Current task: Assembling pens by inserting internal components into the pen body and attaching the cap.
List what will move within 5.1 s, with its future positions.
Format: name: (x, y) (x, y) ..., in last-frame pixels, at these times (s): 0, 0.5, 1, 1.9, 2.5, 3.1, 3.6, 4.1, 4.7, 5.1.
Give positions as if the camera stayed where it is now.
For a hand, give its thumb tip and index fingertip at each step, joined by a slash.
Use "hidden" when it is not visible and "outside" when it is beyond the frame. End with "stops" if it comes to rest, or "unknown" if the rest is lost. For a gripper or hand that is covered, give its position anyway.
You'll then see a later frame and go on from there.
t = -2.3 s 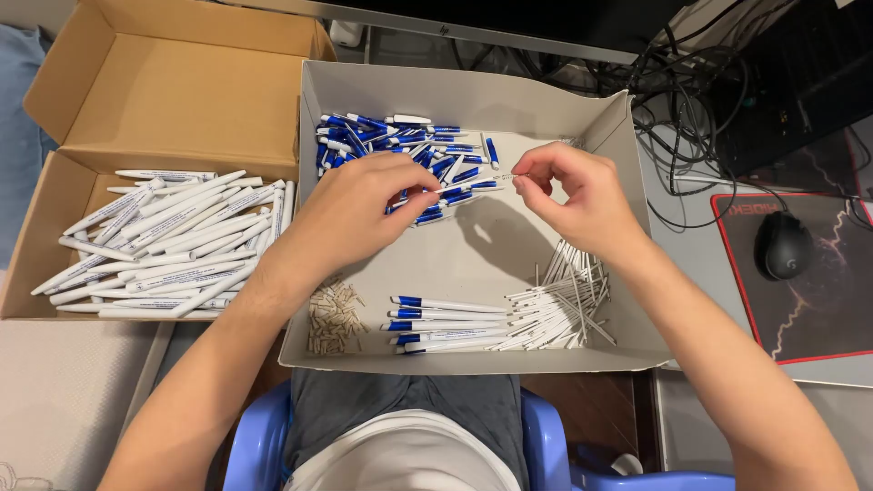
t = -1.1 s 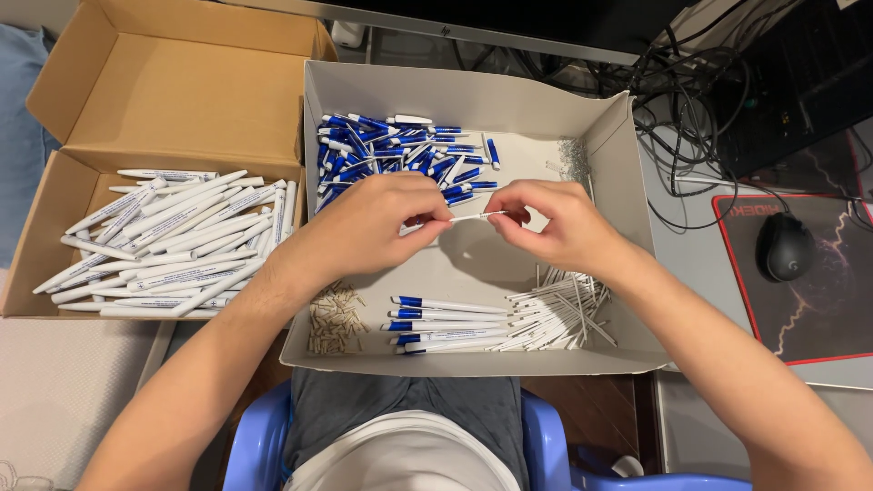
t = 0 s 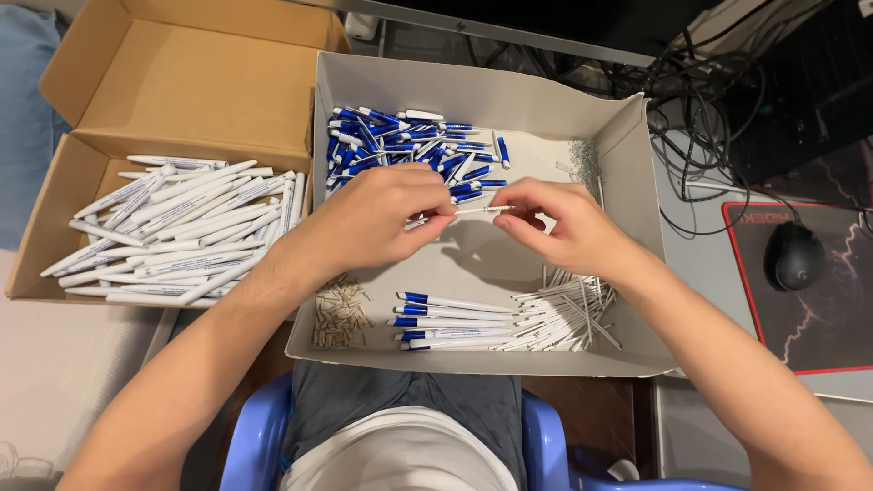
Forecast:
thin white ink refill: (464, 211) (464, 213) (491, 194) (496, 197) (514, 204) (517, 176) (501, 169) hidden hidden hidden
white printed pen barrel: hidden hidden hidden (211, 191) (270, 112) (450, 153) (440, 162) (458, 188) (463, 211) (434, 162)
left hand: (445, 207)/(428, 227) (452, 216)/(442, 220) (236, 141)/(236, 140) (199, 192)/(209, 194) (232, 69)/(212, 70) (409, 150)/(426, 133) (403, 159)/(418, 140) (431, 194)/(447, 175) (443, 229)/(461, 221) (438, 202)/(439, 93)
right hand: (500, 215)/(486, 209) (503, 205)/(488, 224) (510, 192)/(507, 209) (509, 198)/(495, 199) (522, 179)/(533, 205) (518, 176)/(503, 181) (525, 180)/(502, 171) (519, 196)/(487, 177) (516, 202)/(493, 157) (507, 170)/(498, 166)

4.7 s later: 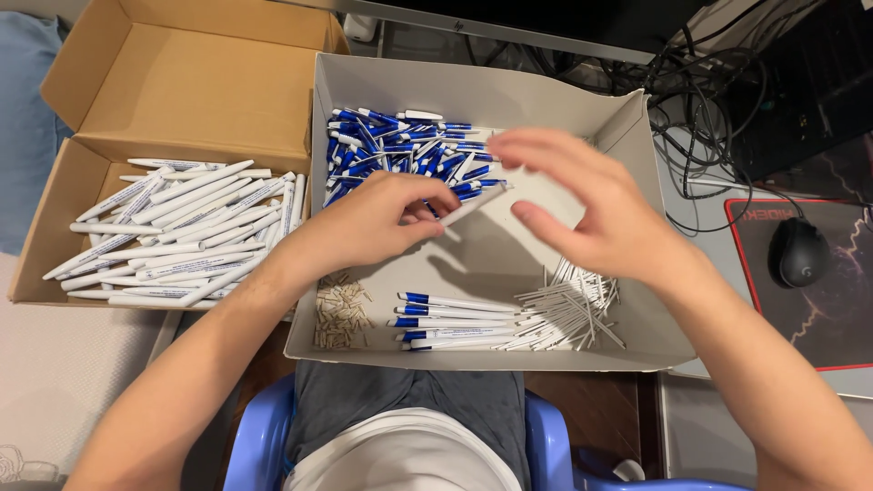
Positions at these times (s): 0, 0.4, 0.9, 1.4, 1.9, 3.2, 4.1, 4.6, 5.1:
white printed pen barrel: (464, 210) (434, 161) (436, 177) (440, 179) (438, 176) (426, 164) (425, 192) (412, 165) (412, 159)
blue pen cap with white clip: hidden hidden hidden hidden hidden (464, 172) (455, 204) (438, 180) (437, 169)
left hand: (444, 228)/(462, 221) (438, 201)/(438, 92) (425, 208)/(455, 122) (425, 210)/(460, 132) (423, 208)/(458, 125) (424, 198)/(432, 101) (453, 213)/(457, 206) (438, 188)/(440, 175) (435, 187)/(432, 174)
right hand: (516, 200)/(492, 155) (508, 169)/(498, 165) (483, 206)/(457, 179) (475, 204)/(461, 191) (472, 201)/(463, 197) (473, 183)/(467, 165) (460, 221)/(467, 187) (369, 295)/(374, 279) (379, 272)/(379, 260)

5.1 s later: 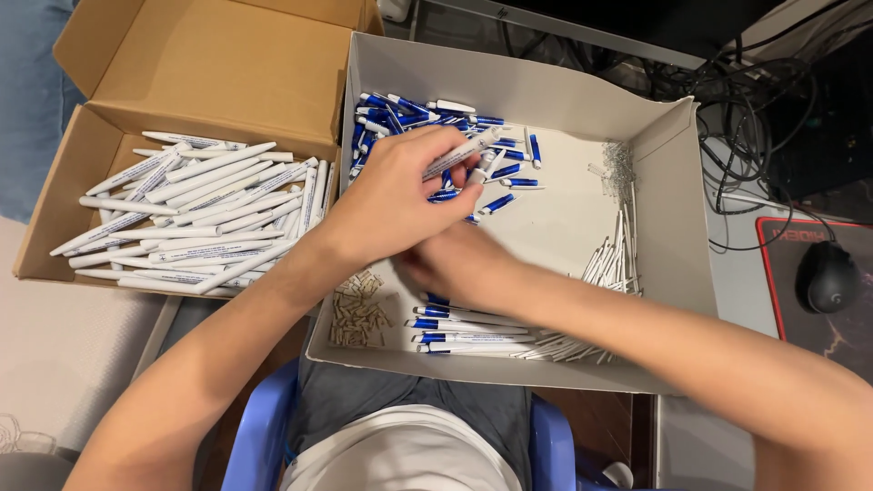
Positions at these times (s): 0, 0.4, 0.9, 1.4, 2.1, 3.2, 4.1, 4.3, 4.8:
white printed pen barrel: (454, 155) (467, 165) (463, 213) (464, 220) (463, 222) (455, 200) (474, 189) (483, 197) (479, 204)
blue pen cap with white clip: (480, 169) (481, 185) (480, 203) (485, 214) (487, 217) (490, 189) (539, 183) (578, 190) (560, 208)
left hand: (476, 187)/(475, 174) (482, 194)/(492, 175) (481, 211)/(498, 199) (467, 234)/(502, 216) (480, 239)/(500, 217) (438, 209)/(488, 189) (496, 209)/(494, 167) (499, 204)/(505, 196) (499, 212)/(502, 204)
right hand: (402, 269)/(402, 256) (548, 200)/(541, 182) (546, 192)/(545, 181) (539, 206)/(543, 196) (538, 211)/(543, 197) (430, 260)/(431, 271) (532, 206)/(535, 181) (569, 200)/(566, 179) (549, 219)/(543, 196)

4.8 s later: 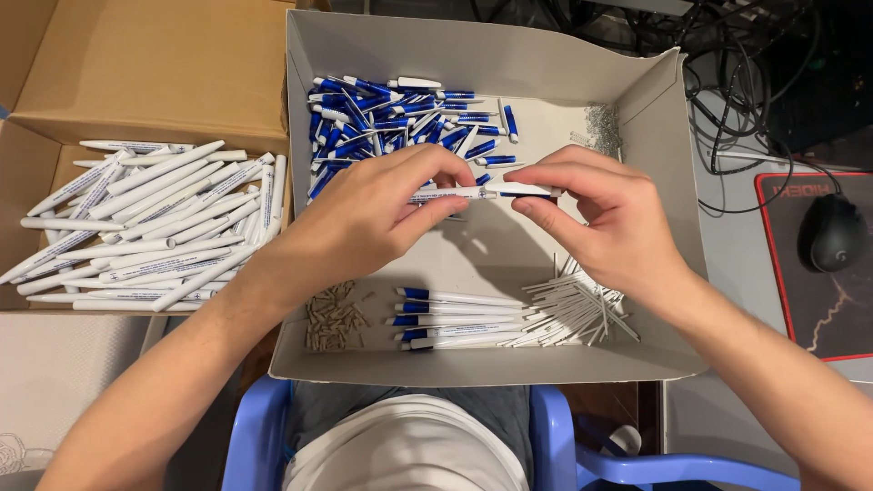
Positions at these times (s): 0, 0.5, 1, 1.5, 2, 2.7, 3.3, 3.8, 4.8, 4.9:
white printed pen barrel: (439, 194) (438, 200) (448, 200) (450, 198) (461, 200) (465, 227) (463, 227) (463, 231) (476, 232) (475, 229)
blue pen cap with white clip: (527, 191) (524, 201) (519, 203) (521, 195) (536, 198) (530, 227) (529, 224) (528, 228) (530, 234) (535, 229)
left hand: (459, 202)/(464, 192) (462, 210)/(470, 197) (465, 213)/(483, 175) (459, 201)/(473, 188) (452, 209)/(465, 196) (442, 229)/(462, 210) (442, 235)/(462, 213) (443, 235)/(463, 216) (431, 229)/(460, 228) (444, 237)/(460, 219)
right hand: (518, 204)/(509, 179) (509, 212)/(502, 187) (510, 214)/(509, 202) (513, 214)/(513, 189) (531, 214)/(528, 193) (539, 221)/(543, 267) (523, 251)/(530, 214) (528, 249)/(529, 224) (533, 232)/(546, 275) (539, 221)/(563, 270)

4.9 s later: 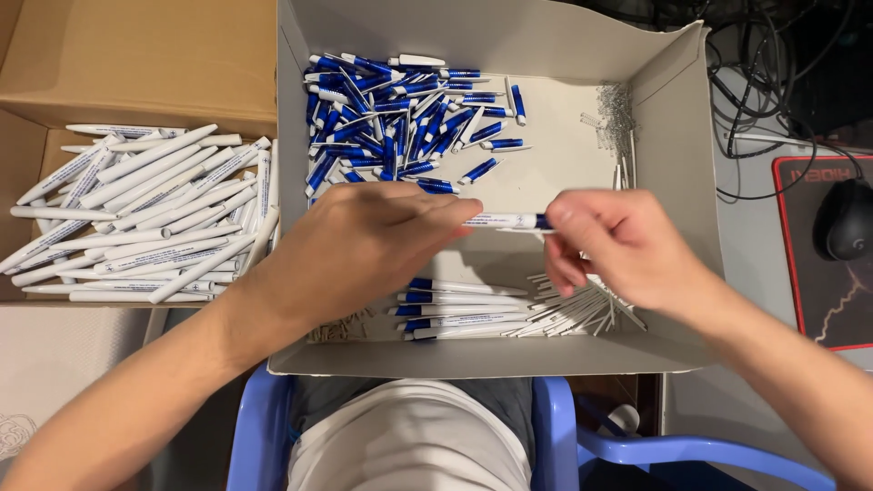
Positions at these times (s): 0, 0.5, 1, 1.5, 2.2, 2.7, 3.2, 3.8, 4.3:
white printed pen barrel: (484, 220) (534, 205) (486, 266) (468, 280) (481, 284) stops
blue pen cap with white clip: (548, 221) (588, 121) (432, 261) (418, 272) stops
thin white ink refill: hidden hidden hidden hidden hidden hidden (605, 159) (630, 104) (554, 106)
left hand: (452, 229)/(469, 211) (465, 254)/(456, 209) (348, 224)/(339, 240) (361, 214)/(365, 259) (356, 216)/(358, 232) (373, 239)/(356, 242) (374, 235)/(353, 246) (344, 222)/(350, 244) (332, 220)/(348, 235)
right hand: (552, 211)/(576, 263) (549, 187)/(532, 175) (458, 276)/(458, 260) (452, 291)/(445, 271) (620, 145)/(629, 167) (607, 180)/(609, 185) (615, 176)/(607, 151) (649, 73)/(649, 78) (594, 125)/(580, 95)

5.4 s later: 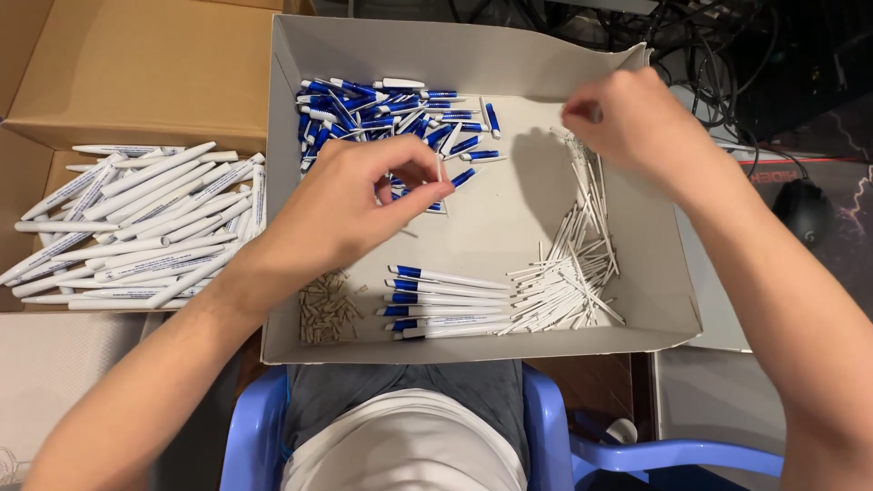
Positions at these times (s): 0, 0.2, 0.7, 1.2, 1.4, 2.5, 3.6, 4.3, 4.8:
thin white ink refill: (441, 180) (436, 178) (437, 183) (436, 172) (449, 181) (449, 201) (462, 216) (463, 205) (471, 203)
small metal spring: hidden hidden hidden (539, 143) (512, 167) (495, 196) hidden hidden hidden
left hand: (446, 189)/(435, 196) (437, 186)/(433, 191) (439, 190)/(435, 197) (430, 174)/(442, 175) (437, 183)/(445, 185) (449, 204)/(451, 208) (453, 226)/(458, 240) (444, 210)/(464, 215) (454, 213)/(468, 216)
right hand: (577, 117)/(568, 125) (583, 140)/(575, 144) (572, 130)/(570, 138) (541, 147)/(548, 145) (523, 172)/(527, 165) (497, 200)/(494, 194) (489, 211)/(484, 220) (490, 202)/(472, 205) (488, 186)/(478, 218)

